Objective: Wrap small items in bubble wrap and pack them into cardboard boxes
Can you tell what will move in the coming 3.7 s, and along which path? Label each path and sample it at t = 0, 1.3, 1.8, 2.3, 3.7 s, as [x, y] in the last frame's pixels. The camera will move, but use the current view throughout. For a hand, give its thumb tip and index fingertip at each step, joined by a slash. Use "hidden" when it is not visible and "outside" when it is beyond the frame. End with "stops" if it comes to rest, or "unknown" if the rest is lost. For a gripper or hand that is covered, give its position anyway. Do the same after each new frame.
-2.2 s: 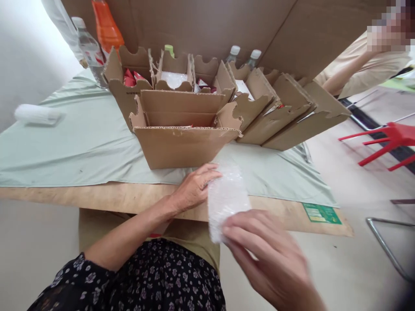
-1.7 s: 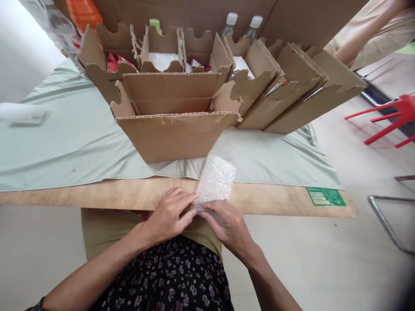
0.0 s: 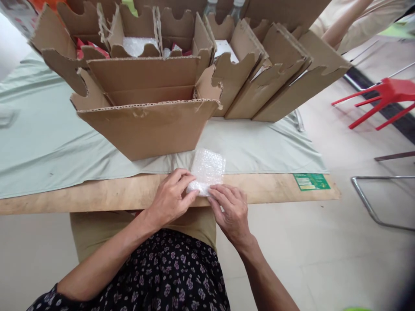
small bubble wrap sheet: [206, 174] [206, 212] [196, 187] [202, 27] [179, 104]
open cardboard box with snack packets: [149, 112] [149, 112] [149, 112] [148, 104] [163, 115]
left hand: [195, 188]/[198, 180] [196, 215]/[212, 199] [166, 180]/[166, 159] [122, 137]/[131, 130] [143, 142]/[124, 119]
right hand: [212, 196]/[207, 193] [213, 227]/[202, 180] [212, 186]/[208, 180] [229, 27]/[226, 16] [182, 131]/[189, 123]

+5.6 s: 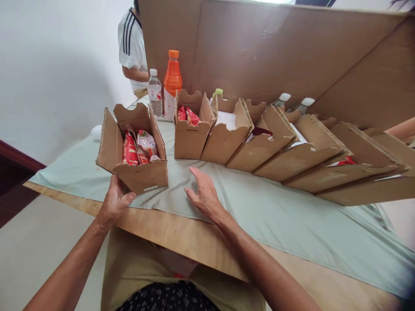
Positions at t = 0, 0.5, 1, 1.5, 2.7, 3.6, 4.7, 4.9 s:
open cardboard box with snack packets: [135, 153] [157, 127] [155, 124] stops
pale green tablecloth: [224, 192] [224, 192] [224, 192] [224, 192] [213, 200] stops
left hand: [135, 188]/[131, 171] [152, 151]/[150, 142] [152, 155]/[151, 150] [152, 199]/[151, 183] [155, 212]/[158, 221] [150, 212]/[157, 212] [137, 203]/[141, 207] [135, 205]/[140, 209]
right hand: [187, 190]/[187, 170] [188, 189]/[185, 180] [189, 189]/[185, 181] [171, 212]/[170, 195] [243, 242]/[232, 239] [283, 255]/[274, 243] [352, 269]/[336, 251] [362, 284]/[342, 266]

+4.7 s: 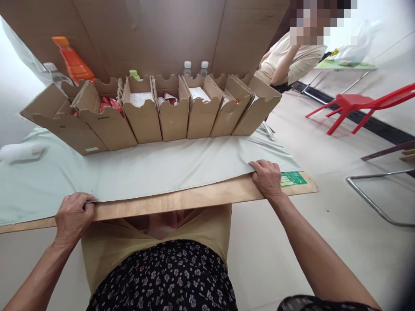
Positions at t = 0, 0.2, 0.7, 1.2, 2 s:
left hand: [86, 199]/[93, 200] [85, 201]/[93, 203] [84, 207]/[93, 208] [85, 209]/[90, 211] [85, 210]/[90, 212]
right hand: [255, 170]/[247, 164] [260, 175]/[252, 171] [263, 179]/[254, 175] [261, 179]/[255, 175] [263, 178]/[258, 177]

